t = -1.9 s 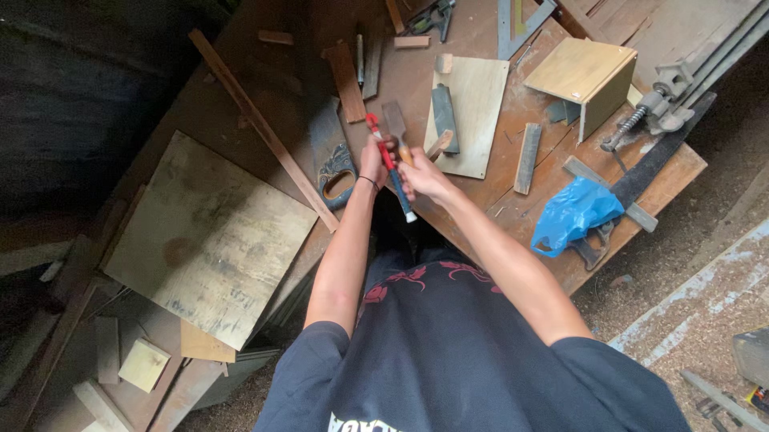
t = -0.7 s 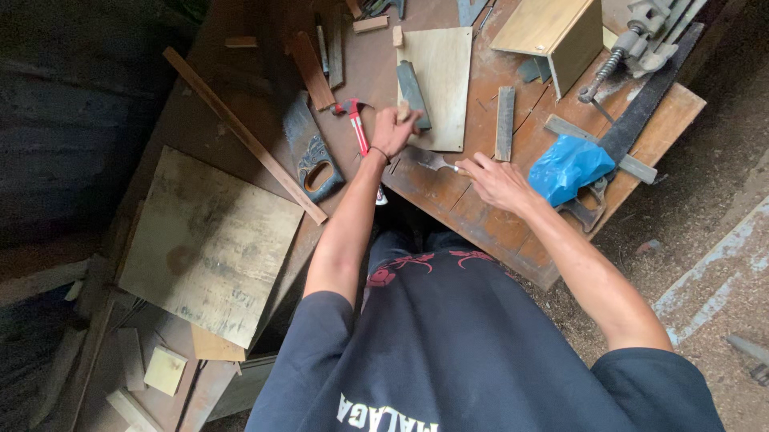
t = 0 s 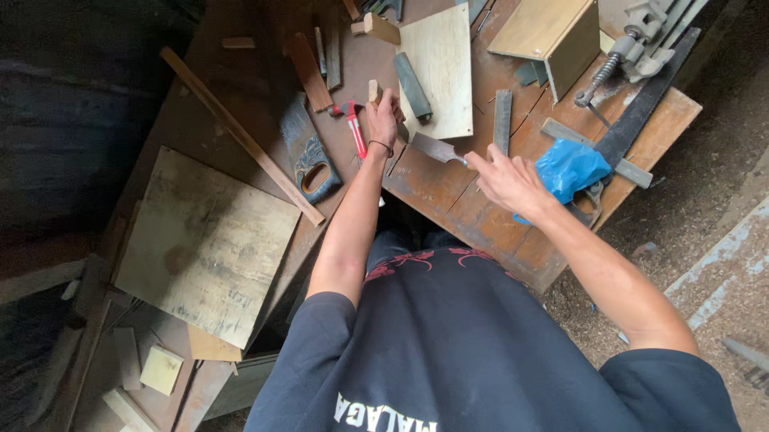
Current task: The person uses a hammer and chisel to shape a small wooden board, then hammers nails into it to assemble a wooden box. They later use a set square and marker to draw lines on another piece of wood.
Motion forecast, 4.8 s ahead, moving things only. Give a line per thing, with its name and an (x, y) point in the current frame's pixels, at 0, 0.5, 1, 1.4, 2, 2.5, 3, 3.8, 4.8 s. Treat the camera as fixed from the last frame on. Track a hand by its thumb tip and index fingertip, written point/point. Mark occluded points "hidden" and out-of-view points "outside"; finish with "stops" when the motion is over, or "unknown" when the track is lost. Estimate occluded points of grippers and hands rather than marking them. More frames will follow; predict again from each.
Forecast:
wide chisel with wooden handle: (454, 156) (443, 155) (436, 166) (430, 161) (444, 164) (428, 159) (441, 164) (439, 162) (429, 156)
small pale plywood board: (436, 74) (430, 79) (426, 87) (438, 91) (438, 95) (439, 93) (437, 86) (417, 60) (412, 73)
short wooden post: (376, 95) (355, 109) (350, 125) (374, 117) (391, 116) (394, 113) (380, 108) (357, 108) (367, 99)
short wooden post: (381, 29) (370, 41) (366, 52) (388, 46) (404, 41) (407, 40) (399, 31) (353, 29) (357, 42)
gray-green sharpening stone: (412, 85) (399, 97) (392, 105) (398, 107) (389, 95) (389, 95) (389, 95) (384, 83) (382, 95)
left hand: (390, 88)/(394, 103) (374, 105)/(374, 119) (369, 117)/(370, 132) (392, 113)/(388, 124) (401, 111)/(405, 124) (404, 112)/(407, 124) (393, 102)/(398, 114) (373, 93)/(380, 104) (379, 95)/(387, 107)
right hand: (483, 181)/(470, 160) (462, 169)/(455, 147) (459, 180)/(450, 161) (446, 170)/(448, 169) (459, 181)/(452, 161) (438, 174)/(442, 166) (455, 181)/(450, 159) (451, 182)/(449, 159) (441, 169)/(442, 158)

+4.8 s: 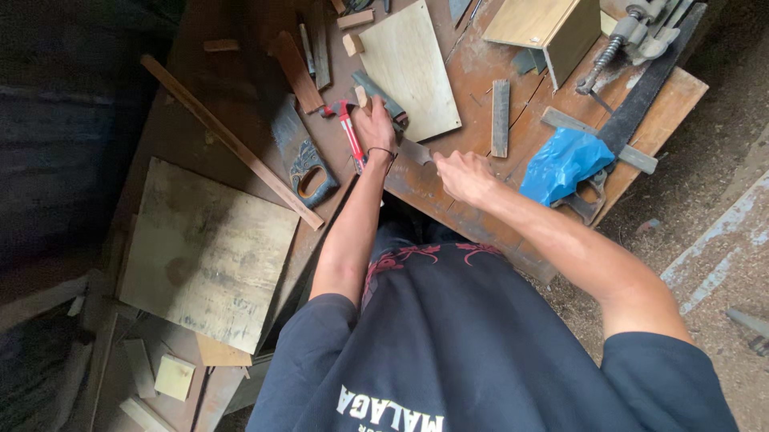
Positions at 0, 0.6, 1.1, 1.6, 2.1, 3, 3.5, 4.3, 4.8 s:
wide chisel with wooden handle: (429, 157) (445, 149) (441, 139) (434, 145) (400, 156) (425, 151) (421, 155) (435, 153) (443, 155)
small pale plywood board: (410, 74) (418, 82) (442, 97) (443, 111) (448, 106) (445, 110) (442, 110) (445, 111) (452, 116)
short wooden post: (364, 101) (386, 111) (383, 116) (368, 128) (370, 130) (355, 130) (357, 135) (362, 131) (363, 129)
short wooden post: (353, 44) (377, 32) (404, 35) (411, 44) (425, 54) (412, 41) (402, 48) (401, 47) (432, 52)
gray-green sharpening stone: (380, 97) (375, 85) (397, 84) (389, 98) stops
left hand: (377, 97)/(385, 108) (406, 111)/(399, 118) (403, 114)/(393, 120) (383, 118)/(383, 132) (385, 121)/(385, 134) (360, 110)/(361, 131) (344, 100)/(349, 113) (354, 99)/(359, 108) (354, 95)/(360, 109)
right hand: (441, 170)/(442, 159) (463, 159)/(471, 148) (458, 146)/(465, 134) (447, 153)/(461, 141) (429, 169)/(428, 159) (439, 157)/(448, 158) (437, 160)/(443, 159) (452, 154)/(473, 156) (461, 163)/(482, 168)

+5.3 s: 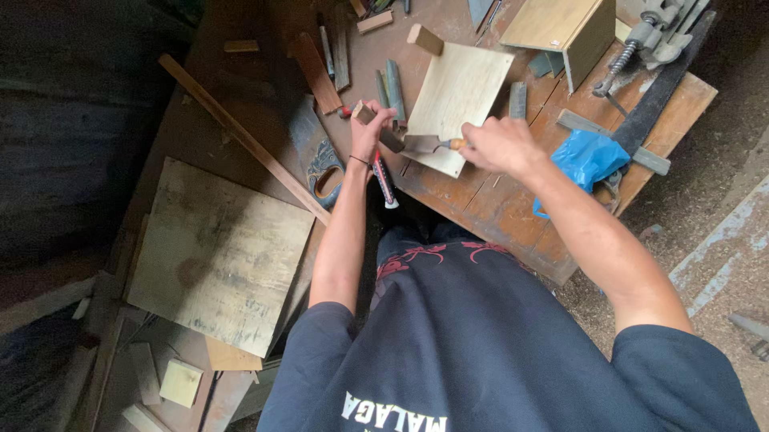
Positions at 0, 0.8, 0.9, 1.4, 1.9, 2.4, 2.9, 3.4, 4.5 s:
wide chisel with wooden handle: (440, 144) (452, 168) (453, 169) (460, 161) (441, 155) (432, 149) (454, 162) (454, 160) (434, 147)
small pale plywood board: (455, 107) (436, 99) (436, 99) (446, 89) (443, 91) (441, 87) (444, 96) (445, 92) (441, 82)
short wooden post: (377, 126) (382, 136) (380, 137) (381, 141) (375, 140) (374, 139) (387, 144) (405, 150) (390, 144)
short wooden post: (425, 40) (409, 47) (406, 48) (417, 38) (414, 40) (412, 37) (416, 44) (416, 41) (411, 35)
left hand: (390, 109)/(383, 122) (389, 143)/(389, 127) (387, 145)/(387, 128) (389, 140)/(380, 135) (384, 137)/(374, 133) (383, 136)/(375, 134) (415, 144)/(403, 149) (422, 146)/(412, 157) (412, 139)/(404, 153)
right hand: (463, 152)/(476, 144) (476, 180)/(482, 171) (476, 181)/(480, 169) (483, 176)/(493, 168) (456, 170)/(469, 167) (457, 162)/(464, 158) (470, 176)/(486, 168) (471, 176)/(487, 165) (454, 156)/(462, 152)

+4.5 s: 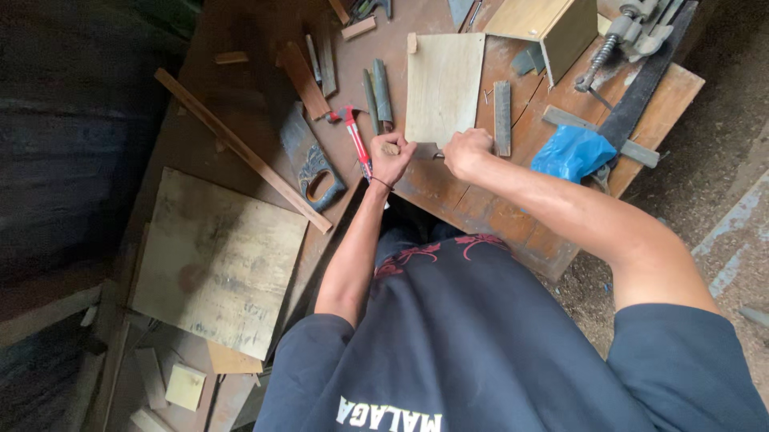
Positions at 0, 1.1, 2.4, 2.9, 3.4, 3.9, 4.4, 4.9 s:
wide chisel with wooden handle: (436, 152) (448, 159) (415, 154) (446, 157) (427, 150) (425, 140) (457, 165) (473, 147)
small pale plywood board: (443, 90) (451, 97) (453, 104) (450, 98) (446, 101) (448, 113) stops
short wooden post: (392, 149) (409, 146) (392, 152) (377, 147) (389, 144) (386, 119) (366, 117) (388, 104)
short wooden post: (412, 43) (426, 39) (427, 50) (407, 41) (428, 42) (434, 52) stops
left hand: (414, 145)/(405, 158) (408, 136)/(402, 137) (392, 145)/(381, 141) (370, 133)/(366, 134) (399, 135)/(390, 134) (391, 122)/(378, 108) (368, 125)/(346, 109) (384, 111)/(363, 89)
right hand: (455, 161)/(463, 157) (459, 174)/(479, 168) (449, 172)/(445, 160) (458, 171)/(476, 160) (438, 162)/(450, 160) (437, 150)/(452, 140) (470, 179)/(488, 182) (481, 170)/(493, 174)

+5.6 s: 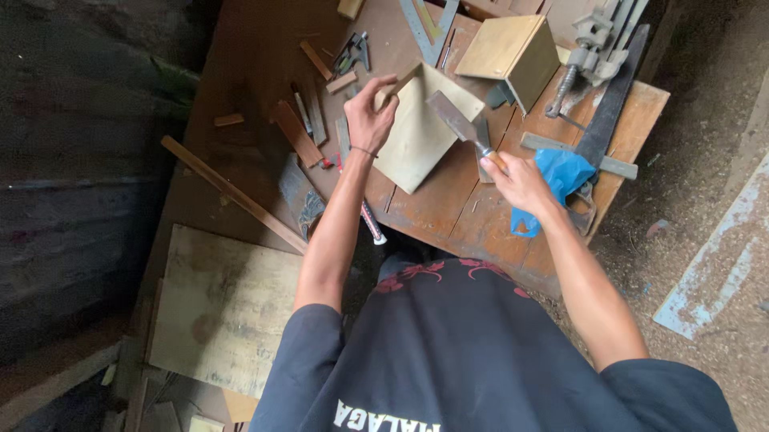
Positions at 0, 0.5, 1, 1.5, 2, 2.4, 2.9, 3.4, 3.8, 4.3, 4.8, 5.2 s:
wide chisel with wooden handle: (475, 139) (511, 122) (478, 161) (497, 156) (435, 175) (428, 162) (407, 166) (408, 172) (404, 172) (407, 178) (418, 188) (420, 187)
small pale plywood board: (423, 128) (381, 110) (371, 129) (397, 113) (410, 117) (423, 126) (427, 129) (423, 124) (427, 127) (421, 127) (424, 126) (427, 123)
short wooden post: (399, 83) (394, 136) (399, 150) (379, 130) (367, 128) (356, 128) (360, 135) (358, 129) (350, 131) (367, 146) (363, 150) (358, 149)
left hand: (394, 95)/(392, 77) (371, 138)/(395, 132) (403, 166)/(404, 131) (401, 123)/(388, 140) (381, 127)/(369, 130) (376, 126)/(369, 138) (376, 128)/(375, 142) (374, 125)/(374, 139) (367, 123)/(366, 130) (385, 142)/(377, 153) (377, 138)/(375, 151) (370, 138)/(371, 154)
right hand: (484, 160)/(495, 166) (522, 146)/(536, 152) (499, 173)/(515, 180) (516, 171)/(530, 173) (450, 190)/(468, 185) (440, 173)/(463, 167) (415, 172)/(432, 180) (413, 184)/(434, 187) (407, 182)/(424, 183) (413, 194)/(428, 196) (429, 205)/(447, 197) (428, 203)/(448, 196)

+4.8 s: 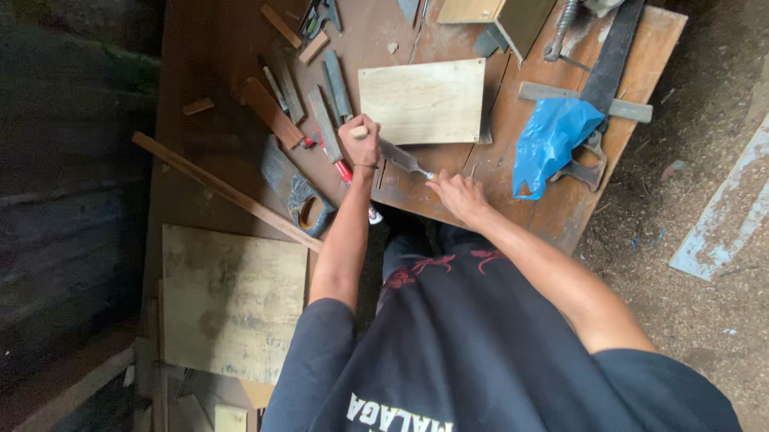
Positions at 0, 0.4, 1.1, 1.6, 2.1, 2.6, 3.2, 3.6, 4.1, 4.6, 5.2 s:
wide chisel with wooden handle: (417, 168) (419, 167) (422, 163) (423, 155) (420, 170) (424, 168) (428, 167) (420, 157) (415, 143) (422, 129) (425, 128)
small pale plywood board: (422, 103) (425, 99) (422, 101) (426, 96) (432, 114) (433, 109) (439, 106) (434, 97) (425, 94) (425, 97) (433, 99)
short wooden post: (359, 132) (353, 131) (356, 135) (347, 134) (353, 138) (370, 133) (355, 109) (362, 109) (355, 121) (366, 125) (366, 139)
left hand: (373, 118)/(371, 133) (365, 119)/(367, 135) (371, 119)/(372, 136) (360, 119)/(359, 135) (365, 121)/(366, 139) (382, 124)/(378, 134) (371, 98)/(374, 111) (379, 99)/(380, 111) (373, 108)/(372, 122) (387, 117)/(381, 131) (378, 116)/(368, 135)
right hand: (429, 186)/(447, 176) (429, 184)/(448, 175) (435, 178)/(454, 167) (434, 169)/(453, 169) (427, 183)/(448, 184) (432, 179)/(451, 185) (436, 180)/(456, 183) (429, 174)/(436, 174) (436, 157)/(446, 151) (441, 127)/(454, 123) (439, 135)/(457, 122)

